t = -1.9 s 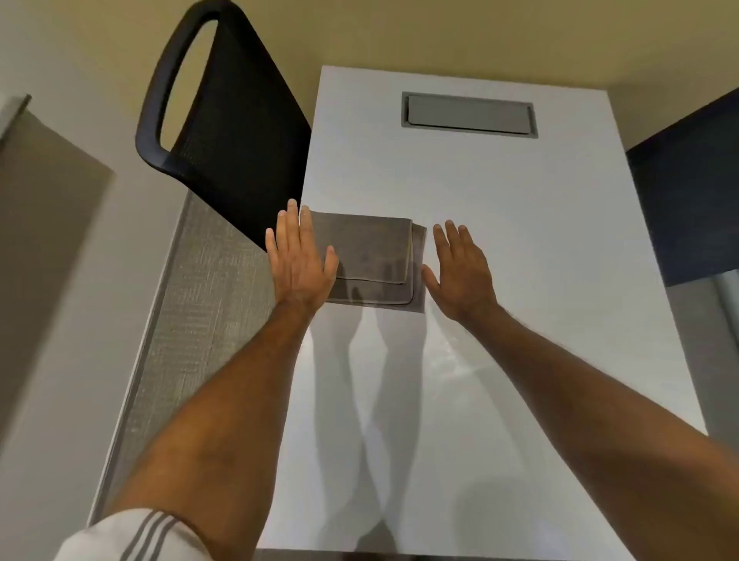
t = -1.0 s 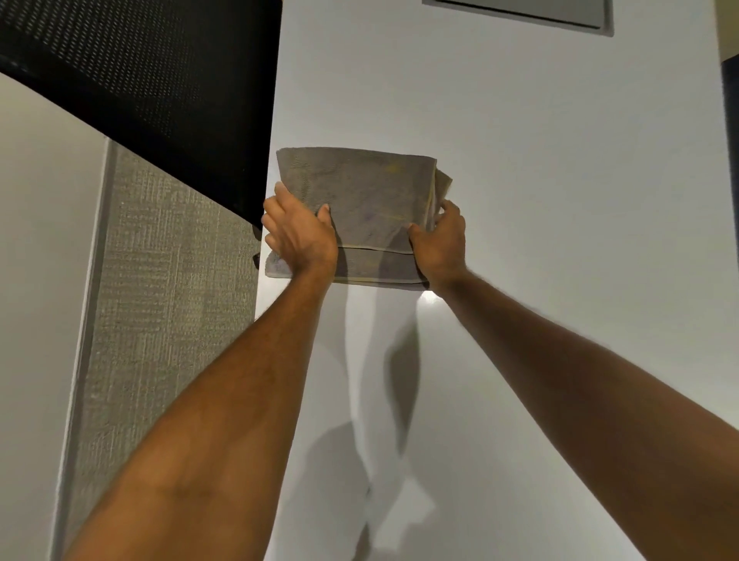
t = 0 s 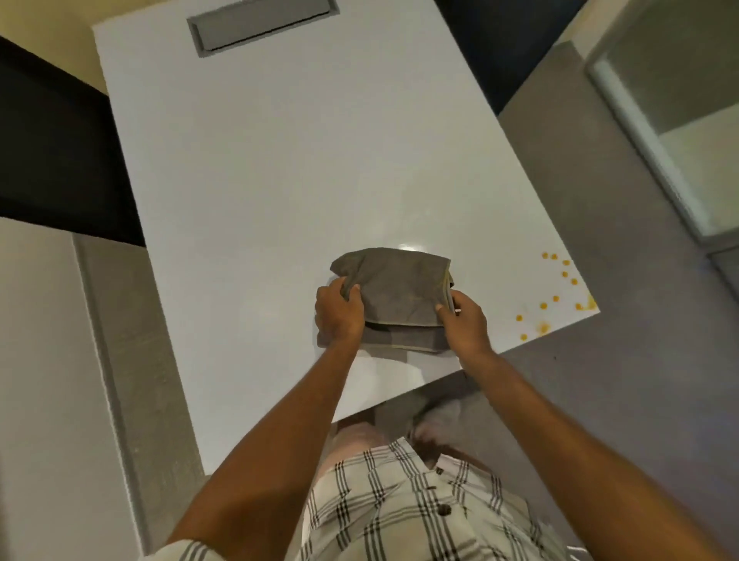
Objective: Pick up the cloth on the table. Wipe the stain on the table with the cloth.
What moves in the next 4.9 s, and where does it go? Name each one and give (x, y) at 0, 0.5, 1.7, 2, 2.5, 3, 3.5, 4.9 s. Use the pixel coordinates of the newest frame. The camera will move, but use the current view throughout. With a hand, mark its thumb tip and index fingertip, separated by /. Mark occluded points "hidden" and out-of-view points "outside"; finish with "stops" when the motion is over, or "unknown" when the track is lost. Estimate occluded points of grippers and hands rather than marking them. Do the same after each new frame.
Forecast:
gray cloth: (393, 296) (445, 343) (484, 310) (491, 306) (503, 302) (525, 269) (508, 296) (515, 309)
left hand: (359, 287)/(352, 285) (414, 352)/(398, 345) (473, 254)/(468, 234) (467, 243)/(460, 223) stops
right hand: (446, 310)/(439, 304) (502, 337)/(498, 316) (475, 293)/(502, 281) (481, 291)/(508, 279) (486, 278)/(521, 271) (521, 256)/(545, 242) (497, 280)/(526, 261) (508, 302)/(529, 282)

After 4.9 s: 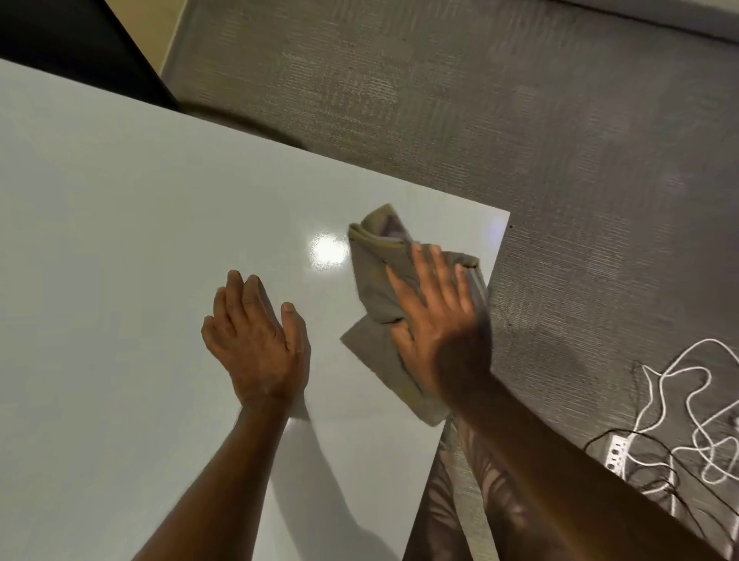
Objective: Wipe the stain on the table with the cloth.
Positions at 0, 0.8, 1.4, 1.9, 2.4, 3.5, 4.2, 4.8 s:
gray cloth: (416, 315) (436, 283) (379, 431) (442, 227) (390, 395) (373, 250) (208, 168) (375, 246)
right hand: (400, 318)/(397, 268) (417, 279)/(428, 237) (360, 434)/(362, 388) (416, 219)/(438, 179) (366, 394)/(377, 346) (343, 245)/(339, 198) (169, 171)/(157, 132) (352, 247)/(348, 200)

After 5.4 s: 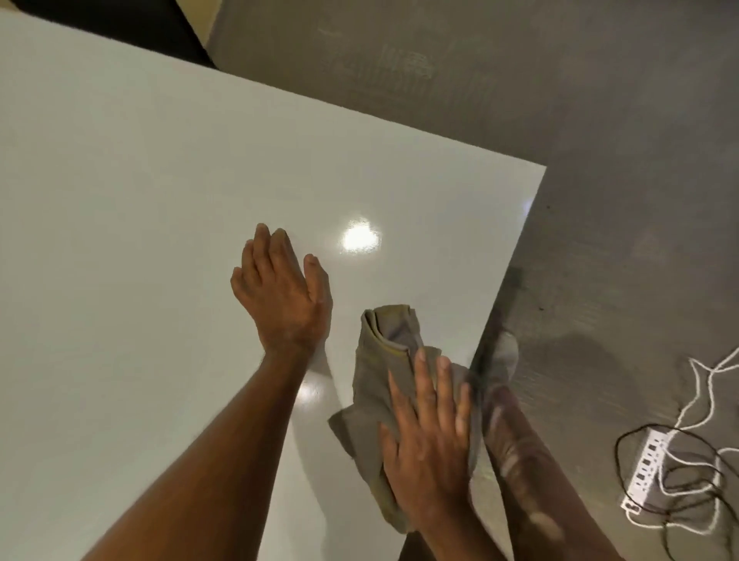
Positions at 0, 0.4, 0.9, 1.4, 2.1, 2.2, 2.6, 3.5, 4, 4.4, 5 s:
gray cloth: (400, 414) (436, 435) (448, 393) (488, 268) (480, 296) (451, 400) (450, 378) (481, 178) (405, 153) (265, 119) (334, 141)
left hand: (304, 261)/(278, 239) (303, 262)/(279, 239) (310, 264)/(287, 247) (381, 215)/(351, 191) (389, 204)/(355, 182) (387, 205)/(356, 182) (382, 207)/(354, 184) (365, 200)/(325, 185) (312, 221)/(272, 238) stops
right hand: (385, 419)/(397, 367) (436, 419)/(463, 391) (469, 367)/(468, 352) (499, 240)/(535, 225) (484, 302)/(513, 282) (449, 392)/(478, 368) (447, 354)/(481, 338) (478, 154)/(481, 145) (376, 130)/(376, 110) (230, 92)/(227, 63) (331, 147)/(294, 116)

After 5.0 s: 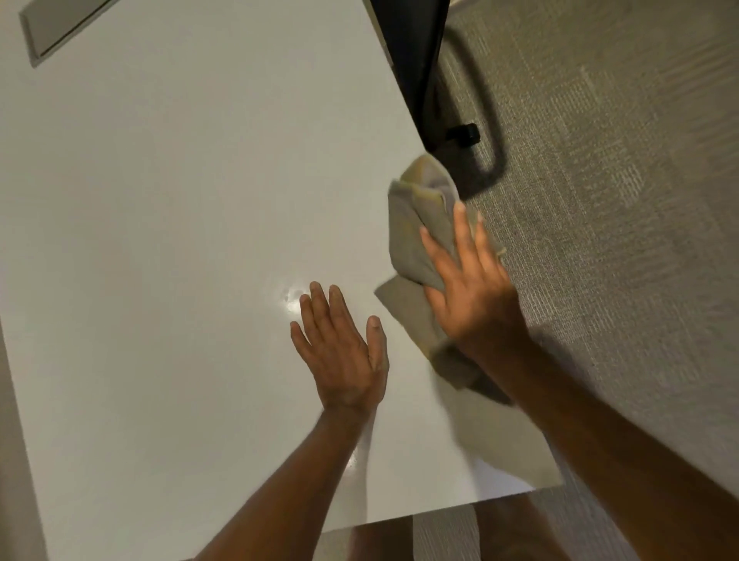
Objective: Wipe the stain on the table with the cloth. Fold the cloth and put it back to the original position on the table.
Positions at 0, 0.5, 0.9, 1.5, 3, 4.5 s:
gray cloth: (439, 280) (478, 379) (359, 333) (224, 442) (300, 483) outside
left hand: (363, 318)/(326, 294) (363, 316)/(326, 298) (279, 364)/(267, 335) (166, 446)/(159, 419) (271, 459)/(257, 427) outside
right hand: (432, 282)/(431, 230) (442, 372)/(465, 320) (322, 331)/(336, 284) (210, 461)/(206, 417) (307, 536)/(370, 493) outside

